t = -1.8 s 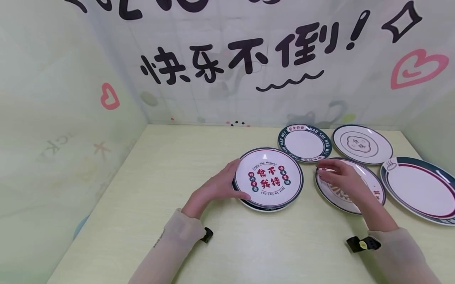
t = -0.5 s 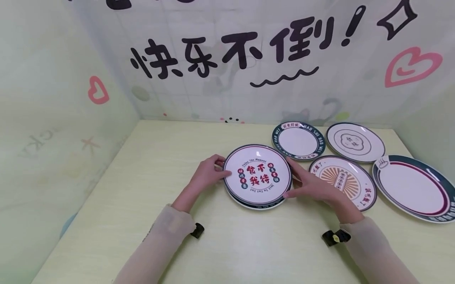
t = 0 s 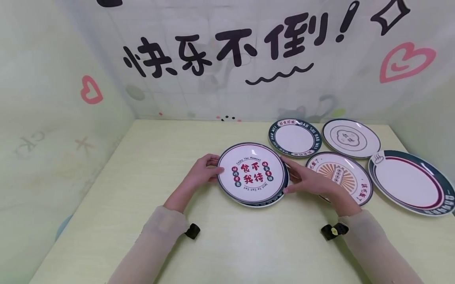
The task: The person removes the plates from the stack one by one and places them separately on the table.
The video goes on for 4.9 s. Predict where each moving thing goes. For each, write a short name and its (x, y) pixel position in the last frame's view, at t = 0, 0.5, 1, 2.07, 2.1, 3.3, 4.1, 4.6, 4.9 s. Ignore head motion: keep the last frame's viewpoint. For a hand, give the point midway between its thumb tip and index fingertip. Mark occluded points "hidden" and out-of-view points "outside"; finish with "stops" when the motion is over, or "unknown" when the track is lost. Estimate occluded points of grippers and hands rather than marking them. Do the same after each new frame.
white plate with red Chinese characters: (251, 172) (249, 171) (247, 170) (239, 160) (239, 160) (230, 149) (222, 142) (216, 137) (212, 136)
left hand: (216, 163) (215, 163) (213, 162) (204, 153) (203, 153) (195, 147) (189, 142) (184, 141) (181, 142)

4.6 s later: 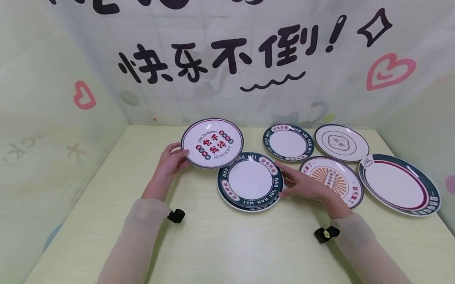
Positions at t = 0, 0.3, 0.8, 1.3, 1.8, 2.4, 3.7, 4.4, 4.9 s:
left hand: (180, 146) (176, 148) (174, 150) (174, 149) (178, 151) (180, 156) (214, 172) stops

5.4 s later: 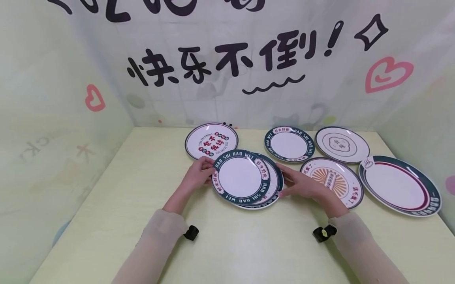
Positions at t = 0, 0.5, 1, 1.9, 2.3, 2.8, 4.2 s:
plate with lettered dark green rim: (240, 177) (228, 166) (203, 149) (172, 142) (164, 143) (160, 146) (166, 140)
left hand: (209, 166) (194, 161) (171, 154) (143, 154) (139, 156) (138, 159) (148, 155)

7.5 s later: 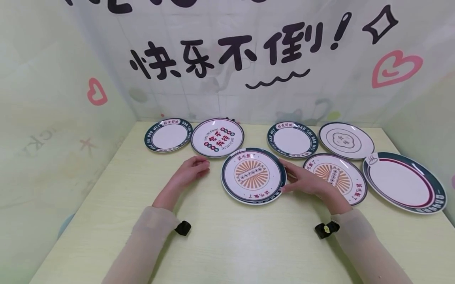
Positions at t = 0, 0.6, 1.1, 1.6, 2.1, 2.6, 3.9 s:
white plate with orange sunburst: (252, 175) (252, 175) (252, 175) (249, 174) (236, 170) (214, 164) (173, 171)
left hand: (202, 161) (215, 166) (221, 169) (218, 168) (206, 161) (182, 160) (144, 174)

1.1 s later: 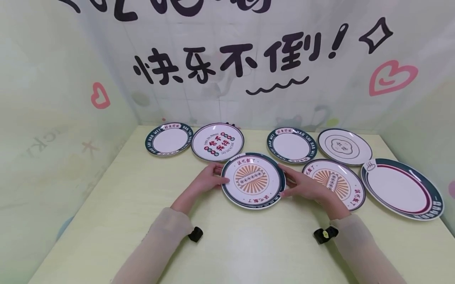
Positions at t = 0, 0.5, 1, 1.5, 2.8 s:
white plate with orange sunburst: (252, 180) (249, 179) (236, 175) (214, 168) (173, 175)
left hand: (220, 174) (218, 172) (206, 165) (182, 163) (144, 178)

